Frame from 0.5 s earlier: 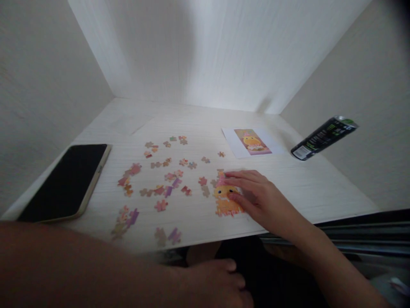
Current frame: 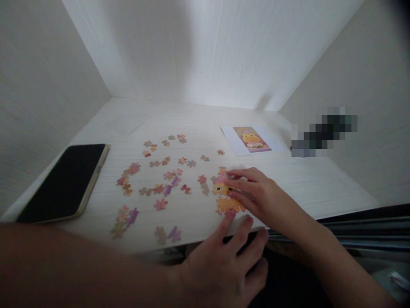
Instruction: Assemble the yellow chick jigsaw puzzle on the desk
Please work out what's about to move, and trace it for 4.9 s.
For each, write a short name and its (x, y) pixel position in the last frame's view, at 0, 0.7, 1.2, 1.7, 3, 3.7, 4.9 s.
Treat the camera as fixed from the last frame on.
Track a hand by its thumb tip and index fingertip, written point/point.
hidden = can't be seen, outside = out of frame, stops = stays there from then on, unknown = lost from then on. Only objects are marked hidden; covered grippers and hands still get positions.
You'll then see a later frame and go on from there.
left hand: (258, 293)/(266, 260) (252, 285)/(259, 261) (251, 287)/(254, 263) (250, 288)/(252, 264) (246, 287)/(249, 264) stops
right hand: (233, 191)/(221, 183) (238, 192)/(224, 188) (229, 190)/(222, 183) (227, 190)/(221, 185) (212, 191)/(224, 171) (220, 181)/(227, 168) (225, 183)/(222, 165)

